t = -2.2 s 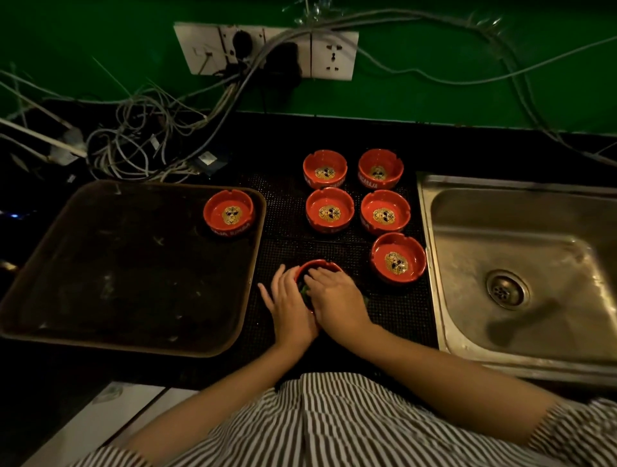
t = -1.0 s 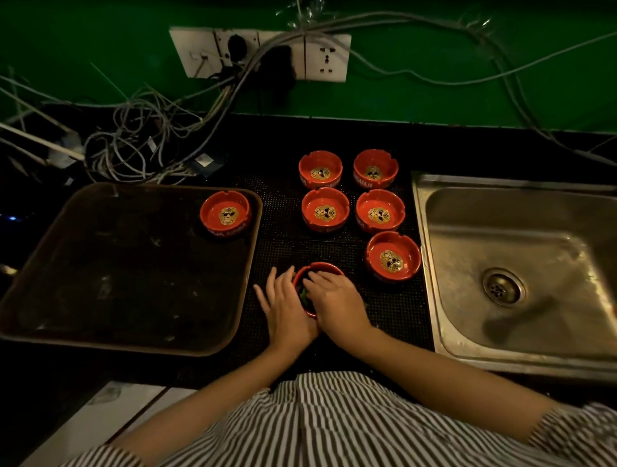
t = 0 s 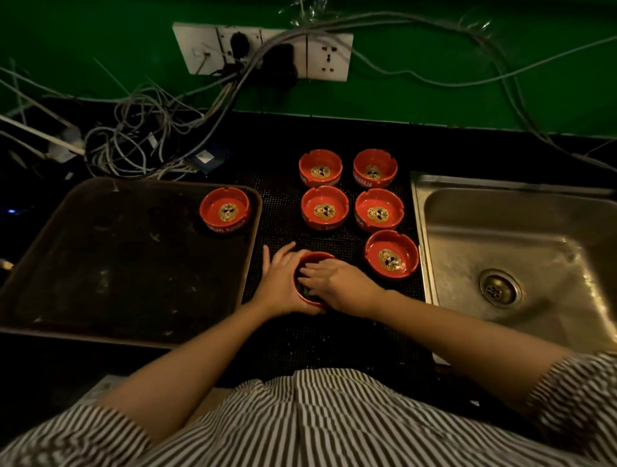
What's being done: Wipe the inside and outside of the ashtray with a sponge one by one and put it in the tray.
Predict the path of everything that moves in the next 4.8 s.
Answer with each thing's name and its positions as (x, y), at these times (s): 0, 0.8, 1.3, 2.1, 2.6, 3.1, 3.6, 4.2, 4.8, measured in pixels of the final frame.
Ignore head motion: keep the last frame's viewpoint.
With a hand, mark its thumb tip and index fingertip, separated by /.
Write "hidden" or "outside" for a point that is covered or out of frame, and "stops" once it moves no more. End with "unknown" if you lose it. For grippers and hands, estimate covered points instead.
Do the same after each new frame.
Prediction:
red ashtray: (317, 278) (322, 275) (326, 275) (325, 282) (323, 278) (323, 274) (317, 277) (335, 255) (306, 283)
green and black sponge: (308, 288) (312, 284) (313, 285) (317, 293) (311, 288) (311, 284) (345, 277) (363, 305) (355, 286)
left hand: (323, 308)/(306, 251) (326, 306)/(316, 245) (328, 305)/(320, 246) (328, 315)/(325, 249) (329, 309)/(313, 251) (329, 298)/(306, 253) (315, 312)/(321, 245) (352, 285)/(329, 231) (321, 317)/(283, 256)
right hand: (314, 294)/(304, 280) (319, 288)/(309, 270) (319, 290)/(312, 273) (325, 298)/(312, 278) (317, 298)/(307, 282) (309, 291)/(301, 275) (355, 280)/(340, 277) (359, 313)/(367, 284) (349, 290)/(349, 270)

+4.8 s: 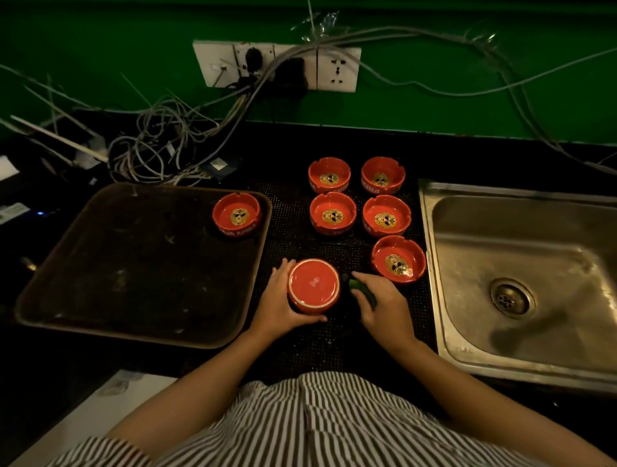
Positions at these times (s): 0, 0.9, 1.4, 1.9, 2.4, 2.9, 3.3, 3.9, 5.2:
green and black sponge: (361, 290) (301, 297) (301, 302) (302, 311) (303, 309) (298, 302) (356, 293) (354, 292) hidden
left hand: (327, 320)/(291, 259) (320, 310)/(294, 263) (316, 305)/(295, 263) (314, 303)/(295, 265) (316, 305)/(297, 265) (319, 309)/(298, 264) (317, 308)/(297, 265) (320, 311)/(295, 264) (331, 313)/(286, 263)
right hand: (355, 293)/(355, 274) (303, 304)/(302, 287) (303, 312)/(292, 281) (311, 323)/(296, 292) (310, 319)/(299, 294) (309, 317)/(297, 290) (303, 305)/(304, 270) (301, 303)/(297, 262) (357, 308)/(354, 293)

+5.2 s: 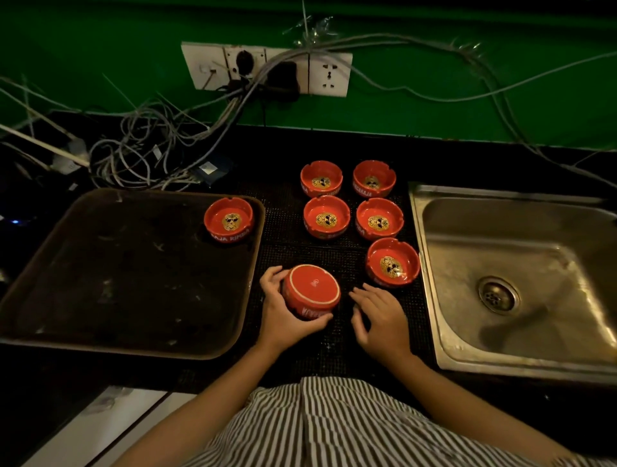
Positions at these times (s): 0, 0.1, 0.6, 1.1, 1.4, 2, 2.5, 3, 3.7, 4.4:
red ashtray: (311, 291) (310, 287) (306, 281) (303, 288) (266, 266) (166, 215) stops
red ashtray: (327, 218) (327, 218) (327, 218) (327, 218) (327, 218) (327, 218) (327, 218) (327, 218) (326, 241) (320, 298)
green and black sponge: hidden hidden (361, 308) (362, 314) (344, 291) (324, 277) (330, 277) (376, 314) (373, 309) (326, 294)
left hand: (330, 317)/(283, 268) (329, 310)/(285, 269) (327, 301)/(296, 246) (309, 320)/(291, 254) (285, 294)/(254, 244) (192, 222)/(136, 203) (189, 235)/(134, 198) (308, 239)/(275, 198) (345, 261)/(306, 214) (340, 326)/(293, 273)
right hand: (355, 311)/(351, 296) (355, 311)/(352, 294) (356, 313)/(357, 302) (356, 324)/(361, 295) (338, 300)/(342, 277) (314, 286)/(336, 255) (326, 291)/(332, 260) (367, 321)/(376, 296) (379, 319)/(379, 294) (319, 300)/(322, 281)

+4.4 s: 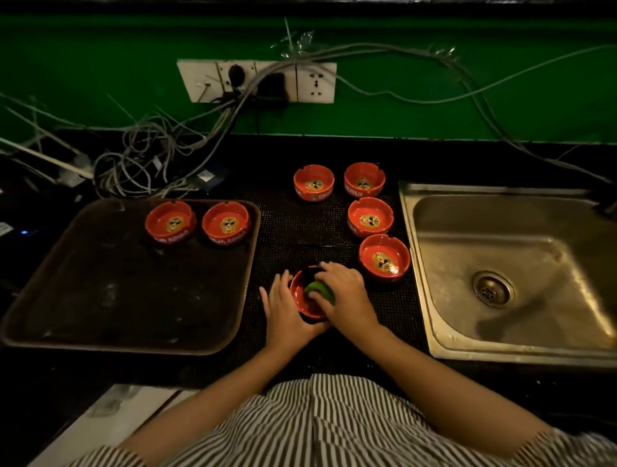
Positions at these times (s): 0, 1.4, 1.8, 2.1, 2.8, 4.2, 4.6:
green and black sponge: (319, 289) (306, 287) (304, 293) (303, 288) (304, 285) (306, 292) (308, 294)
left hand: (334, 318)/(287, 271) (333, 308)/(291, 270) (320, 310)/(304, 259) (320, 299)/(292, 269) (329, 303)/(296, 258) (326, 303)/(299, 268) (321, 315)/(312, 255)
right hand: (313, 295)/(315, 277) (307, 294)/(304, 289) (312, 296)/(300, 278) (309, 295)/(309, 278) (313, 289)/(308, 271) (311, 293)/(306, 281) (316, 293)/(303, 279)

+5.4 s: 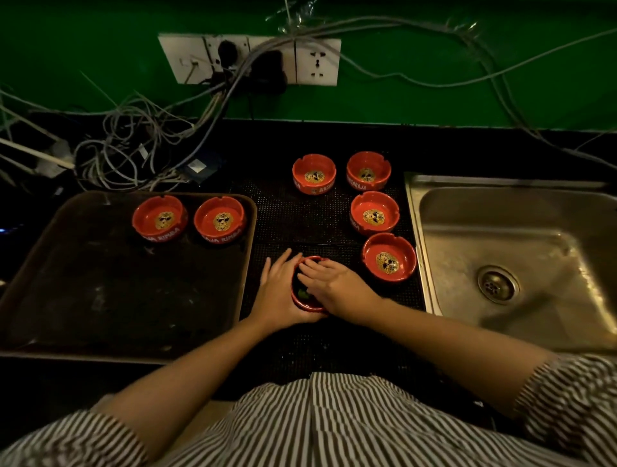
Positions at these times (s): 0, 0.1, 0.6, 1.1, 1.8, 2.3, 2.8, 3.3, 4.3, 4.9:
green and black sponge: (305, 292) (302, 287) (305, 293) (301, 290) (298, 292) (296, 291) (297, 297) (301, 298) (301, 295) (350, 303)
left hand: (326, 314)/(300, 256) (324, 304)/(291, 264) (322, 316)/(310, 255) (322, 304)/(301, 266) (319, 309)/(298, 262) (301, 291)/(285, 267) (321, 313)/(290, 265) (316, 319)/(306, 255) (310, 299)/(291, 273) (329, 322)/(314, 245)
right hand: (315, 294)/(305, 276) (310, 293)/(307, 274) (315, 297)/(301, 283) (306, 299)/(302, 279) (305, 301)/(298, 279) (300, 294)/(297, 276) (304, 304)/(298, 283) (310, 303)/(297, 286) (305, 304)/(302, 283) (361, 308)/(349, 288)

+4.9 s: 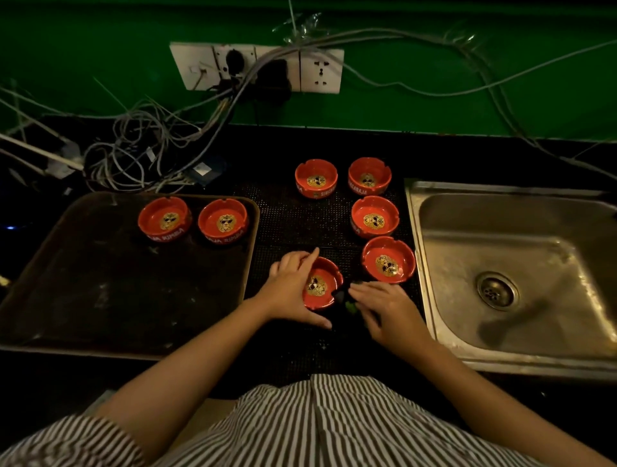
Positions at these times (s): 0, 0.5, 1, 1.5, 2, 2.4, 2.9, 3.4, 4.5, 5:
red ashtray: (318, 283) (335, 257) (310, 290) (304, 294) (308, 291) stops
green and black sponge: (350, 303) (360, 320) (362, 308) (290, 295) (289, 300) (307, 298) (329, 296) (351, 294) (293, 312) (355, 302)
left hand: (329, 323)/(316, 247) (350, 281)/(323, 233) (326, 324)/(295, 264) (316, 321)/(282, 268) (312, 319)/(280, 267) (318, 320)/(282, 267) (317, 319)/(285, 267) (314, 315)/(285, 266) (310, 312)/(286, 268) (314, 316)/(286, 267)
right hand: (360, 309)/(349, 289) (348, 333)/(360, 290) (352, 312)/(359, 283) (295, 301)/(285, 278) (286, 297)/(285, 281) (298, 284)/(293, 259) (299, 289)/(297, 258) (291, 292)/(292, 260) (293, 309)/(290, 289) (296, 302)/(291, 277)

